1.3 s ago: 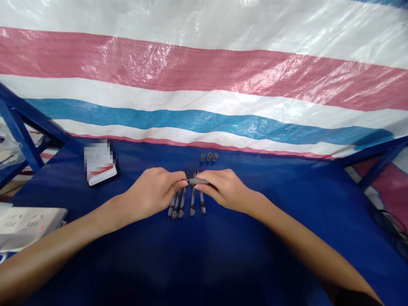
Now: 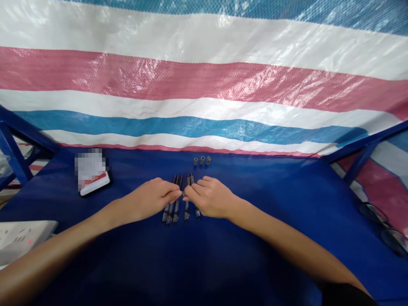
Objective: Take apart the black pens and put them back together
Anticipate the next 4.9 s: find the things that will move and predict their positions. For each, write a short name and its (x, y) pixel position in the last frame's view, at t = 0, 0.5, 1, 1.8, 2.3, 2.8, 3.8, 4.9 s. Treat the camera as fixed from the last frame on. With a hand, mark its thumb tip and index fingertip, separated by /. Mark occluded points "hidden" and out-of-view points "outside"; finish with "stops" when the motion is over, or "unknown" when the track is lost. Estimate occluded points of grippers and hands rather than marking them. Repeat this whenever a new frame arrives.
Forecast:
black pen: (182, 193) (182, 191) (182, 189) (182, 184) (182, 184) (183, 188) (180, 181) (184, 187)
gray pen grip sleeve: (186, 194) (186, 191) (186, 189) (188, 185) (190, 183) (188, 188) (190, 182) (193, 188)
left hand: (181, 190)/(168, 204) (182, 191)/(174, 203) (180, 190)/(171, 199) (178, 185)/(170, 191) (181, 185)/(171, 194) (181, 187)/(172, 194) (178, 181)/(172, 190) (180, 186)/(175, 189)
right hand: (183, 197)/(192, 195) (184, 196)/(194, 195) (184, 194)/(194, 194) (190, 184)/(198, 186) (189, 187)/(189, 183) (188, 187)/(191, 190) (187, 185)/(186, 180) (189, 182)/(202, 196)

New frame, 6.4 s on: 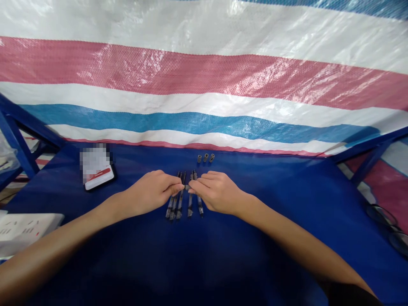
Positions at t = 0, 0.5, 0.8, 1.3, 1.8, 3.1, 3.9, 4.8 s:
gray pen grip sleeve: (189, 187) (189, 188) (190, 186) (195, 184) (195, 181) (196, 179) (200, 185) (195, 182)
left hand: (183, 184)/(170, 196) (184, 185)/(172, 196) (184, 183)/(172, 193) (184, 182)/(176, 189) (183, 180)/(173, 191) (181, 178)/(171, 189) (182, 181)/(175, 184) (182, 179)/(172, 187)
right hand: (190, 190)/(196, 191) (192, 189)/(197, 192) (193, 188)/(197, 190) (194, 181)/(203, 193) (190, 183)/(190, 182) (190, 181)/(190, 180) (192, 175)/(199, 192) (192, 185)/(192, 184)

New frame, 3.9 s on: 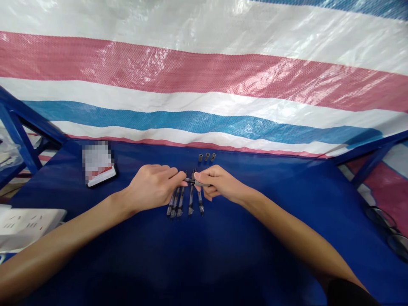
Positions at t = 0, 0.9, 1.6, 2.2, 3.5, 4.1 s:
black pen: (187, 180) (186, 179) (187, 180) (173, 162) (171, 191) (172, 193)
gray pen grip sleeve: (201, 184) (196, 180) (205, 184) (215, 166) (220, 157) (218, 156)
left hand: (184, 179)/(176, 183) (184, 178)/(173, 185) (184, 179)/(181, 176) (171, 166)/(167, 167) (175, 180)/(165, 191) (177, 180)/(167, 193)
right hand: (193, 173)/(200, 191) (194, 184)/(194, 183) (197, 175)/(203, 192) (213, 170)/(210, 168) (223, 159)/(219, 159) (220, 159)/(215, 156)

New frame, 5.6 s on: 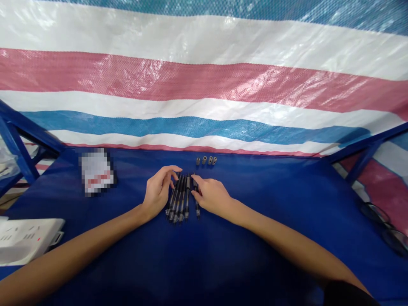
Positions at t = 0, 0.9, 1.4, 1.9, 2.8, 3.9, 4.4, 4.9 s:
black pen: (196, 196) (200, 197) (192, 182) (191, 176) (191, 185) (189, 187) stops
left hand: (171, 173)/(179, 170) (175, 178)/(181, 172) (187, 185)/(189, 178) (182, 179)/(187, 177) (185, 188)/(186, 184) (184, 189)/(186, 187) (184, 188)/(186, 186) (184, 189)/(184, 189)
right hand: (194, 191)/(192, 177) (197, 191)/(188, 185) (198, 180)/(197, 175) (197, 175)/(196, 176) (197, 187)/(196, 184) (195, 188)/(194, 188) (195, 186)/(194, 186) (197, 186)/(197, 188)

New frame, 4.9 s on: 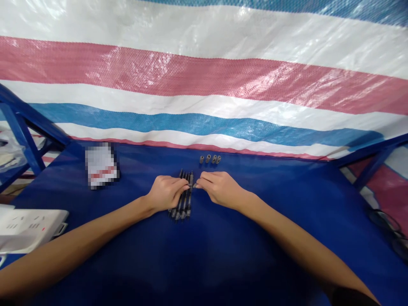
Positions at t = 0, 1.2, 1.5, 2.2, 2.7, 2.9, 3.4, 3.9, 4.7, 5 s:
left hand: (187, 186)/(187, 186) (192, 185)/(181, 202) (194, 190)/(180, 204) (197, 188)/(184, 202) (196, 190)/(182, 203) (198, 190)/(182, 204) (196, 186)/(181, 199) (194, 180)/(180, 195) (192, 181)/(179, 197) (191, 181)/(179, 196)
right hand: (201, 184)/(200, 186) (196, 194)/(196, 189) (196, 195)/(205, 193) (198, 194)/(202, 192) (198, 194)/(203, 196) (197, 193)/(204, 196) (194, 193)/(201, 192) (202, 184)/(198, 184) (201, 184)/(197, 182) (201, 184)/(199, 186)

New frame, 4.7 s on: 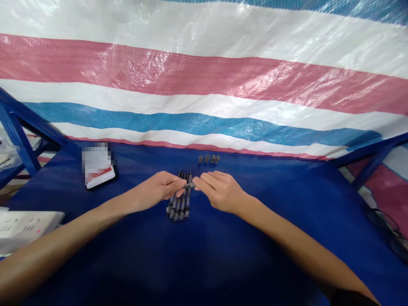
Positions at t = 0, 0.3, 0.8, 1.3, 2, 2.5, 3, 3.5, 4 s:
left hand: (190, 181)/(177, 197) (189, 182)/(177, 197) (187, 188)/(177, 194) (185, 182)/(175, 189) (189, 184)/(174, 200) (188, 187)/(174, 202) (187, 190)/(174, 197) (189, 188)/(182, 189) (178, 188)/(188, 186)
right hand: (199, 184)/(196, 182) (199, 185)/(197, 186) (198, 180)/(205, 195) (197, 178)/(195, 187) (194, 191)/(199, 192) (197, 191)/(199, 194) (195, 187)/(200, 197) (196, 182)/(201, 192) (194, 182)/(200, 199)

